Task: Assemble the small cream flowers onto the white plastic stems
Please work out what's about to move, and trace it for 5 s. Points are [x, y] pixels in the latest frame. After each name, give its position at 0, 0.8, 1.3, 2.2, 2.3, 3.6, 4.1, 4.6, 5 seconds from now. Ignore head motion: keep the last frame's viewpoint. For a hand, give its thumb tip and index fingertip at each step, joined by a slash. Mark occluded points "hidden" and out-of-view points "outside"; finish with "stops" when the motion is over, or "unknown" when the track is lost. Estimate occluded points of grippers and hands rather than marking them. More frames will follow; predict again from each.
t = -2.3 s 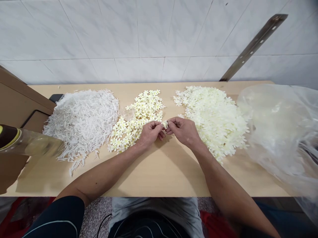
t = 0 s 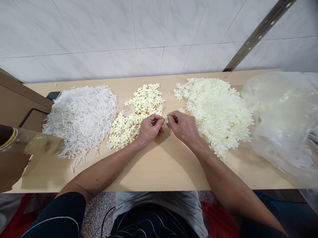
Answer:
small cream flower: hidden hidden hidden hidden hidden [170, 117] [175, 112] hidden hidden
right hand: [170, 117]/[168, 119] [168, 118]/[166, 120] [168, 118]/[165, 121] [167, 119]/[164, 121] [166, 119]/[164, 121] [175, 116]/[173, 117] [180, 112]/[178, 113] [198, 106]/[197, 106] [200, 105]/[198, 102]

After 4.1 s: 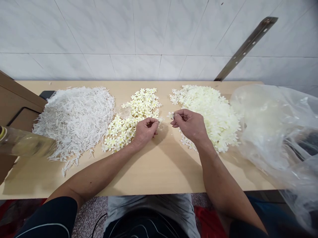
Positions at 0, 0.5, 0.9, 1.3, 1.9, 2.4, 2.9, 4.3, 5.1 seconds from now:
right hand: [175, 116]/[174, 117] [192, 112]/[191, 111] [193, 110]/[192, 107] [163, 122]/[163, 121] [166, 119]/[166, 123] [197, 113]/[193, 112] [163, 124]/[163, 125] [163, 121]/[162, 123] [165, 123]/[162, 125]

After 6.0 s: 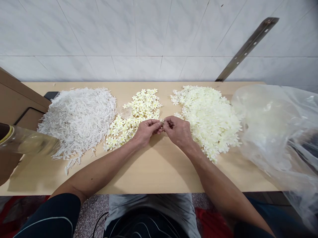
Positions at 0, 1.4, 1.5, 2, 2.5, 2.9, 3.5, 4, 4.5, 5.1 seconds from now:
small cream flower: hidden [175, 117] [177, 116] [206, 110] hidden hidden hidden hidden hidden hidden
small cream flower: hidden hidden hidden hidden hidden hidden hidden hidden [166, 120] [201, 113]
right hand: [167, 123]/[164, 124] [176, 116]/[177, 118] [178, 115]/[179, 118] [210, 111]/[207, 111] [194, 112]/[194, 112] [164, 123]/[163, 123] [166, 124]/[165, 127] [167, 123]/[164, 126] [168, 120]/[167, 123] [193, 112]/[192, 111]

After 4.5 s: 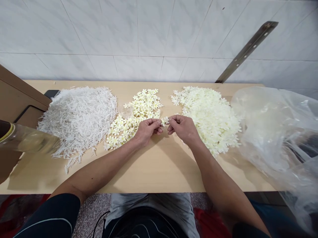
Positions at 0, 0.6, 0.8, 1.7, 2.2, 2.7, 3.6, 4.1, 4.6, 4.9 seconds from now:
small cream flower: [167, 120] [202, 114] hidden hidden hidden hidden hidden hidden hidden hidden
right hand: [169, 120]/[168, 123] [194, 112]/[193, 112] [181, 115]/[181, 113] [166, 125]/[165, 130] [167, 124]/[165, 127] [168, 120]/[168, 123] [167, 122]/[165, 125] stops

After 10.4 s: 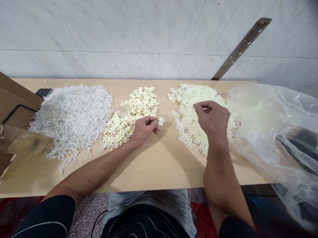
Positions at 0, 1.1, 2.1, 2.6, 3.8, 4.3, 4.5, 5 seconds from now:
right hand: [195, 107]/[195, 108] [162, 121]/[163, 122] [168, 118]/[170, 115] [169, 114]/[173, 116] [161, 122]/[162, 125] stops

